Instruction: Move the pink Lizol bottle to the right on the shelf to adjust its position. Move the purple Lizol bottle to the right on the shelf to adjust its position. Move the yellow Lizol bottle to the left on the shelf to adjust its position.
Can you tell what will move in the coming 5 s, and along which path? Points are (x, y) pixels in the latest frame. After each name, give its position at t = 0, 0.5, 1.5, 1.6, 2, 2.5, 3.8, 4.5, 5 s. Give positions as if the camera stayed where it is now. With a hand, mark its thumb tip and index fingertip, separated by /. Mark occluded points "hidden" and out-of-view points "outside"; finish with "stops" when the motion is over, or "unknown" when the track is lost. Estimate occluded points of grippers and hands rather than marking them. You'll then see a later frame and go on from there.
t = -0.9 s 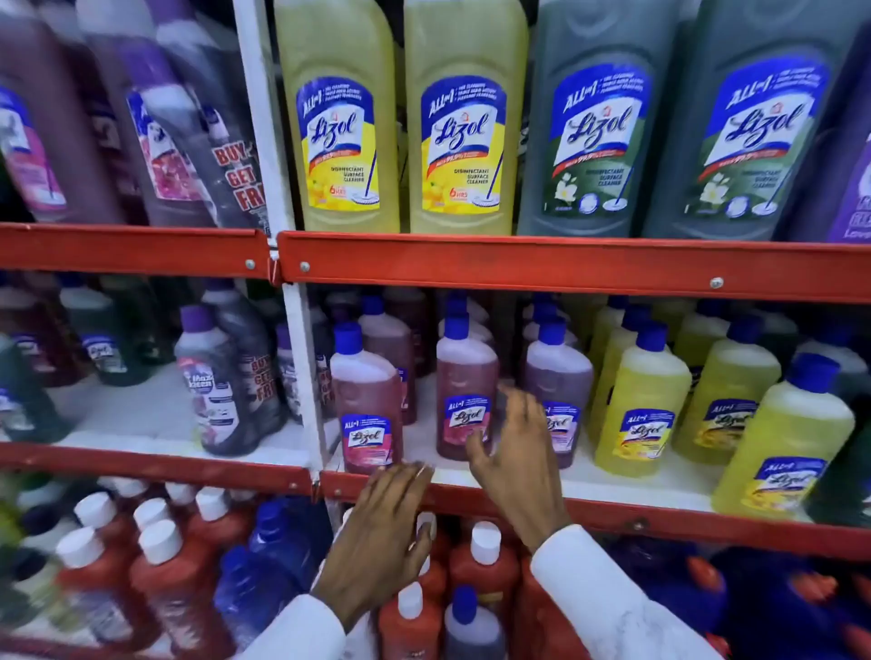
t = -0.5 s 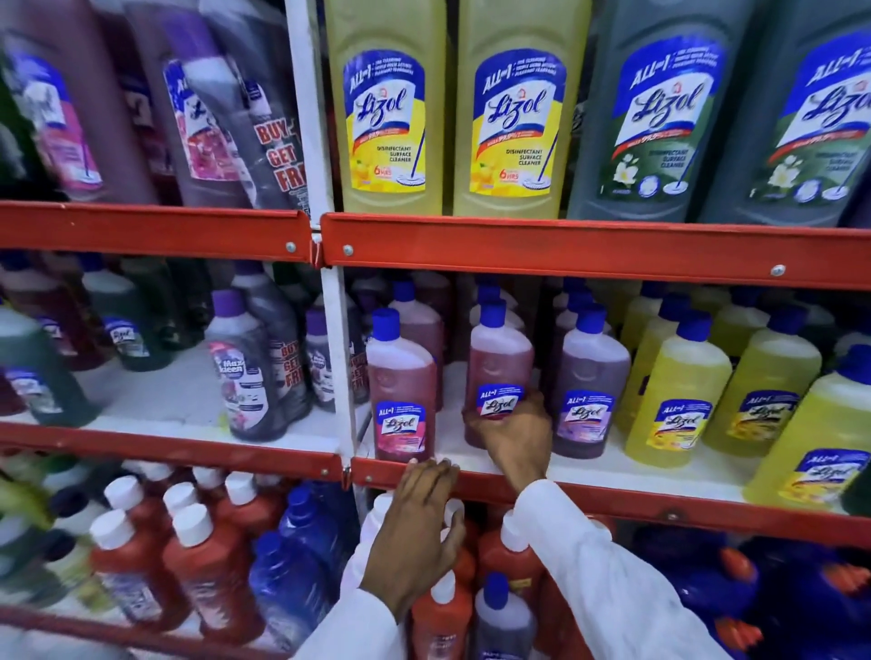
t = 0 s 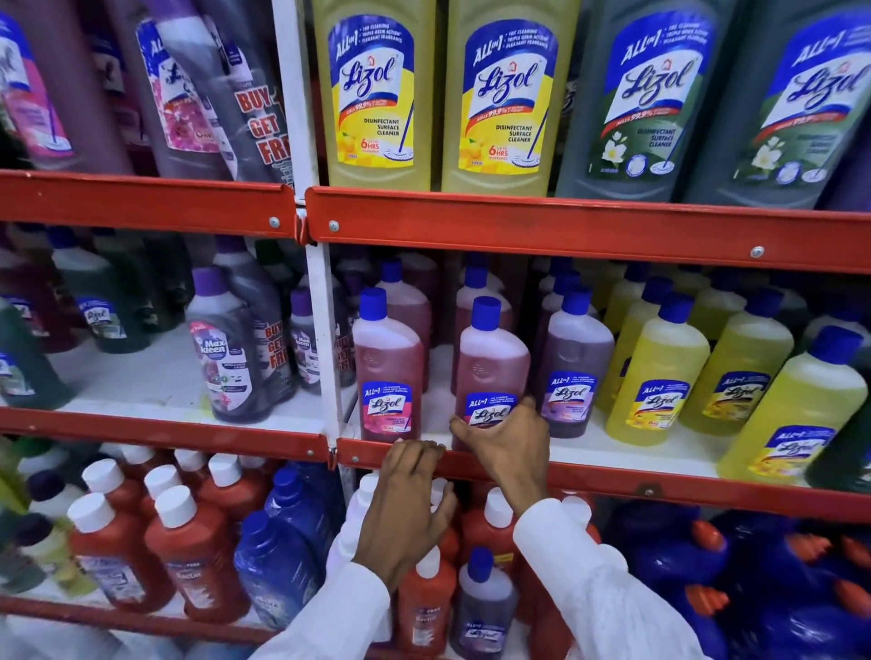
purple Lizol bottle with blue cap: (572, 369) (574, 365) (575, 385) (576, 386) (582, 390) stops
yellow Lizol bottle with blue cap: (657, 374) (657, 374) (657, 374) (657, 374) (663, 373) (669, 391) (685, 400) stops
left hand: (448, 483)/(444, 454) (448, 483)/(443, 453) (464, 480)/(443, 459) (462, 481)/(442, 460) (461, 480)/(438, 459) (463, 480)/(435, 459) (464, 436)/(459, 418) (459, 439)/(453, 424) (547, 456)/(543, 430)
right hand: (451, 419)/(508, 408) (551, 406)/(591, 392) (531, 420)/(601, 406) (532, 422)/(600, 406) (625, 392)/(695, 390) (625, 414)/(703, 403) (513, 462)/(506, 415) (511, 463)/(504, 413) (588, 478)/(595, 424)

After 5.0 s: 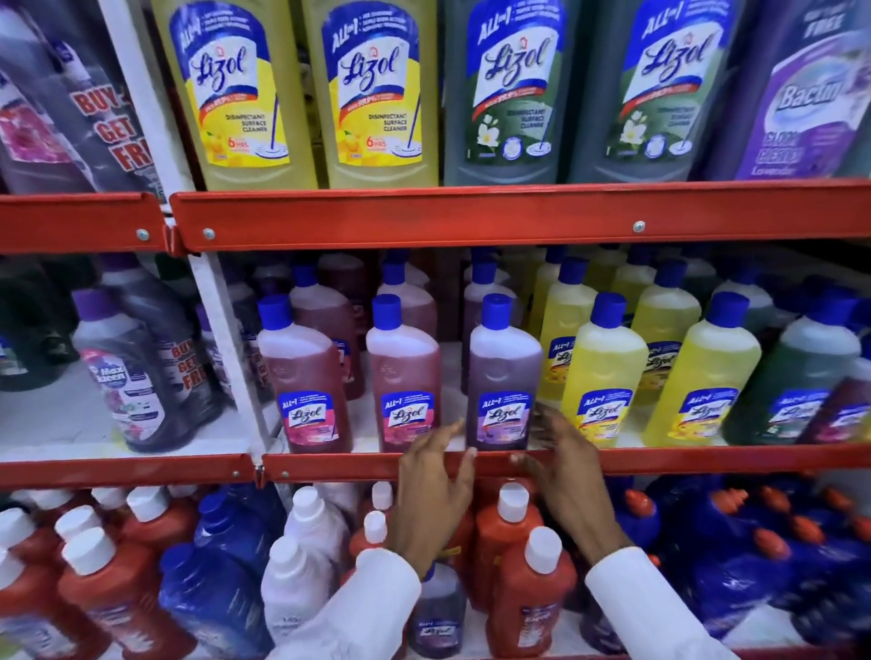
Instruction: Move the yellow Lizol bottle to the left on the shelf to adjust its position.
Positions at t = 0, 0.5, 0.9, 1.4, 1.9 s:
left hand: (471, 449)/(467, 423) (479, 436)/(478, 425) (476, 434)/(471, 415) (572, 440)/(577, 416) (572, 440)/(570, 417)
right hand: (517, 464)/(520, 410) (518, 457)/(516, 412) (559, 453)/(559, 425) (617, 455)/(614, 408) (613, 450)/(616, 412)

